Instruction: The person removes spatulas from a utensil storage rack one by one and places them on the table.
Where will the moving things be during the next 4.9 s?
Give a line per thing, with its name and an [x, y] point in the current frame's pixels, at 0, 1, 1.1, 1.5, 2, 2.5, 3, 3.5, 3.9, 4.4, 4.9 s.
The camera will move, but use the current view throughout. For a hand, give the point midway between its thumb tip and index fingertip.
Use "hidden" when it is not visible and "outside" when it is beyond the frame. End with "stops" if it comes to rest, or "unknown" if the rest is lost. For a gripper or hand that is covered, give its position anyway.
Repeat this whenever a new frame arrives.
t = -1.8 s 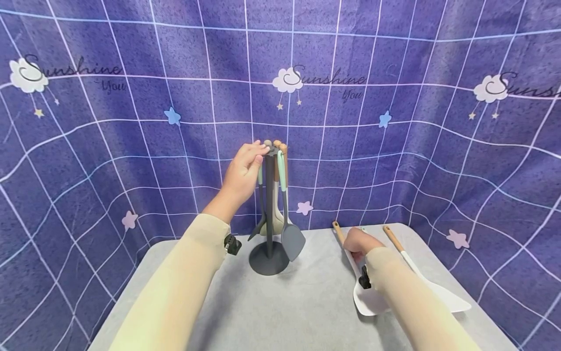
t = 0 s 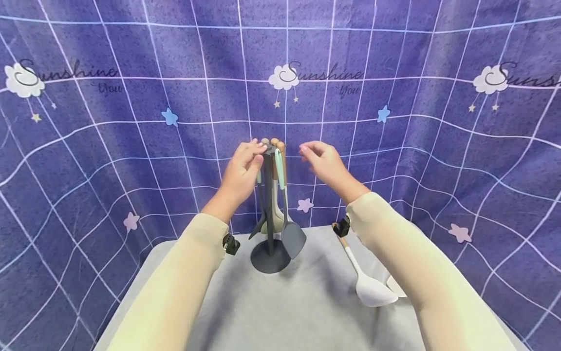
dark gray spatula with mint handle: [285, 206] [285, 206] [285, 206] [285, 206] [282, 206] [272, 208] stops
cream spatula with thick wooden handle: [275, 200] hidden hidden hidden hidden [281, 200] [282, 202] [275, 180] stops
left hand: [259, 151] [260, 149] [258, 148] [254, 148] [252, 147] [248, 145] [248, 145] [254, 149] [256, 149] [253, 149] [250, 148]
right hand: [295, 148] [271, 141] [271, 141] [270, 141] [268, 143] [267, 146] [268, 150] [268, 150] [269, 150] [277, 157] [268, 182]

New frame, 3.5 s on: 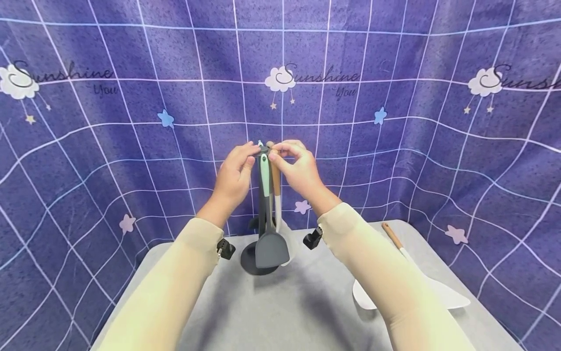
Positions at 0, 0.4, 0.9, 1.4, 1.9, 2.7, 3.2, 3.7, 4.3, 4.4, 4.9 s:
right hand: [265, 152] [265, 151] [273, 159] [265, 184] [258, 194] [253, 198] [254, 199] [253, 199] [253, 200] [253, 200] [259, 196]

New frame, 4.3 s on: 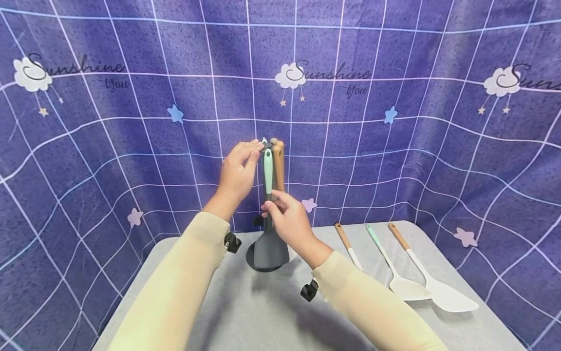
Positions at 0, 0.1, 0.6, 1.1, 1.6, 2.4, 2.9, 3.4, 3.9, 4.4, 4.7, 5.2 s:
dark gray spatula with mint handle: [270, 208] [270, 208] [276, 205] [298, 193] [317, 199] [327, 240] [325, 255] [324, 265] stops
right hand: [261, 198] [261, 197] [267, 193] [290, 180] [309, 185] [318, 224] [315, 242] [316, 253] [318, 254] [315, 255] [309, 243] [288, 176]

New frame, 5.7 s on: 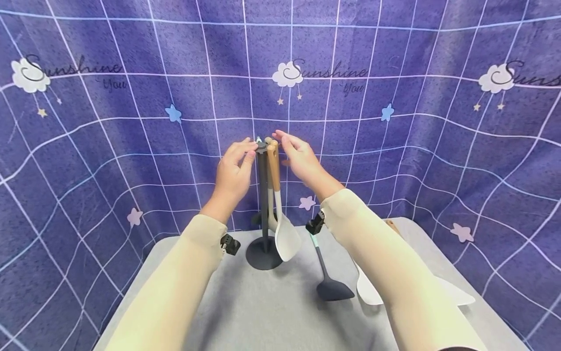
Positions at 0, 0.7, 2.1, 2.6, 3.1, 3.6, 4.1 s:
cream spatula with thick wooden handle: [278, 202] [278, 202] [269, 208] [269, 208] [269, 210] [269, 210] [261, 212]
left hand: [250, 148] [249, 146] [246, 139] [245, 138] [250, 142] [245, 140] [240, 152]
right hand: [273, 134] [266, 139] [269, 145] [270, 149] [264, 126] [255, 139] [257, 140]

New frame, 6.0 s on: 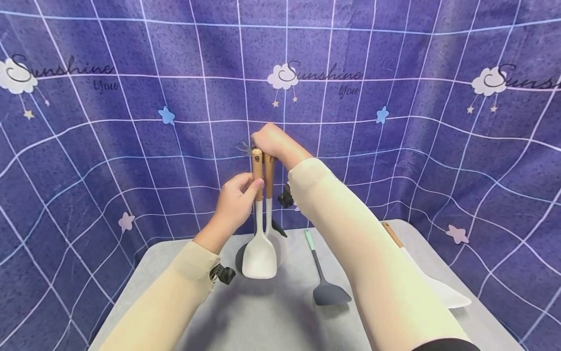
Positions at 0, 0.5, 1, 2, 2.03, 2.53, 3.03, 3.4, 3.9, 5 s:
cream spatula with thick wooden handle: [259, 214] [255, 212] [227, 217] [163, 251] [162, 253] [150, 269] [147, 280] [147, 281] [149, 284] [148, 288]
left hand: [257, 181] [251, 182] [221, 185] [167, 208] [166, 209] [157, 228] [156, 245] [153, 257] [152, 266] [146, 272]

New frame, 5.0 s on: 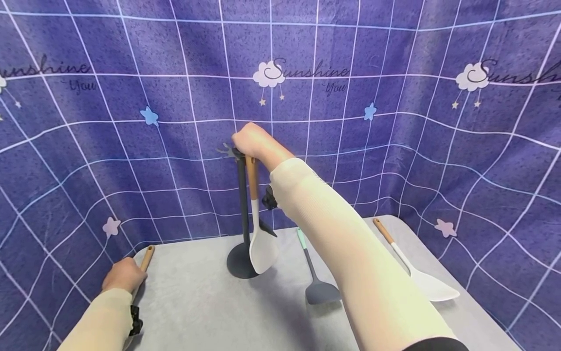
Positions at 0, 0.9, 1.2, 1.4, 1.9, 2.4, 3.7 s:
cream spatula with thick wooden handle: [135, 294] hidden hidden hidden [145, 253] stops
left hand: [133, 278] [194, 189] [218, 154] [225, 150] [227, 149] [227, 150] [230, 153]
right hand: [233, 141] [234, 141] [236, 142] [237, 142] [232, 144] [235, 137] [247, 144]

